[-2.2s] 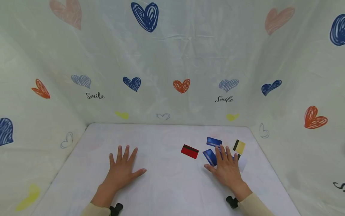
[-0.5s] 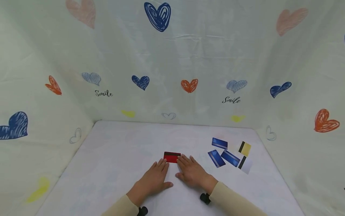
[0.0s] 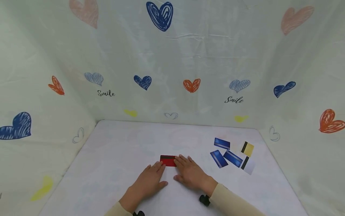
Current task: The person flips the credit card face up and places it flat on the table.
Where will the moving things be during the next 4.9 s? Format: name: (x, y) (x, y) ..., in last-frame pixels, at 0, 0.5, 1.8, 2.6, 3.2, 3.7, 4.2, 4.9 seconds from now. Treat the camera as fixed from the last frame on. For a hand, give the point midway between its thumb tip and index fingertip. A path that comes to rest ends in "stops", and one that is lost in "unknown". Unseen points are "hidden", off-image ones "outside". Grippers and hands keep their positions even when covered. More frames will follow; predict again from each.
red VIP card: (169, 161) (168, 161) (168, 161) (168, 156) (169, 151) (171, 152) (168, 152) (169, 154)
left hand: (164, 176) (160, 162) (160, 163) (161, 157) (163, 153) (168, 156) (161, 155) (161, 156)
right hand: (172, 171) (173, 162) (173, 163) (171, 160) (168, 156) (167, 157) (173, 153) (174, 155)

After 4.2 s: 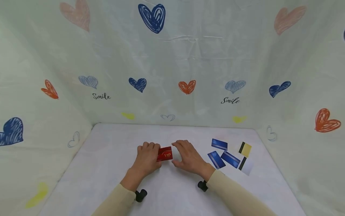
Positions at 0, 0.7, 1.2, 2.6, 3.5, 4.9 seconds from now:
red VIP card: (164, 154) (166, 156) (166, 157) (166, 158) (153, 150) (151, 150)
left hand: (158, 157) (158, 159) (157, 160) (162, 171) (150, 164) (147, 164)
right hand: (170, 155) (171, 157) (171, 159) (170, 171) (156, 162) (167, 161)

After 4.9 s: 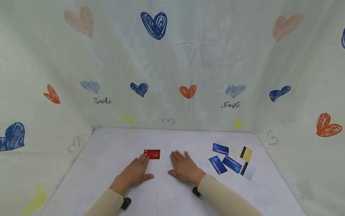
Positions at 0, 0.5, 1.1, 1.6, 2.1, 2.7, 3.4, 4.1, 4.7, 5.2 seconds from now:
blue credit card: (218, 165) (218, 165) (216, 164) (199, 162) (182, 164) (180, 170) (177, 170) (176, 174) stops
right hand: (167, 165) (205, 170) (212, 175) (195, 172) (182, 175) (176, 191) (181, 173) (181, 186) (180, 176) (179, 176)

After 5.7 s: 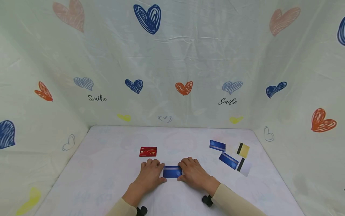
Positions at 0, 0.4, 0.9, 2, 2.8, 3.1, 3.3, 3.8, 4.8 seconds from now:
left hand: (163, 176) (163, 176) (163, 176) (166, 170) (167, 170) stops

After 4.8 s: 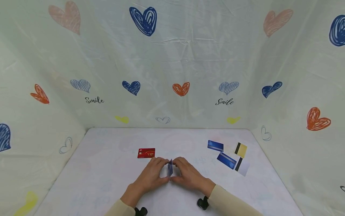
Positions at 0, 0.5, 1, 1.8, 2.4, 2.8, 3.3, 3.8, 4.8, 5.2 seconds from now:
blue credit card: (170, 168) (168, 169) (169, 171) (168, 171) (168, 172) (168, 172) (168, 172) (168, 172) (146, 167) (145, 167)
left hand: (168, 171) (163, 173) (163, 175) (160, 174) (160, 175) (159, 175) (158, 176) (166, 187) (146, 186) (145, 185)
right hand: (168, 173) (172, 171) (172, 173) (173, 173) (173, 174) (172, 174) (172, 174) (173, 183) (149, 182) (148, 181)

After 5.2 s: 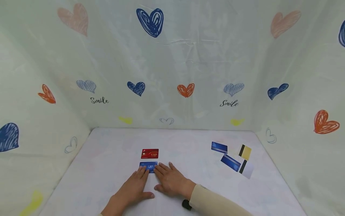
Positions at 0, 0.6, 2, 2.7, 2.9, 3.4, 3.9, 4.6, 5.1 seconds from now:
blue credit card: (219, 148) (219, 148) (219, 148) (219, 148) (217, 148) (200, 152) (191, 158) (190, 159) (184, 163)
right hand: (151, 182) (151, 182) (161, 177) (215, 159) (214, 159) (198, 165) (191, 171) (189, 172) (182, 177)

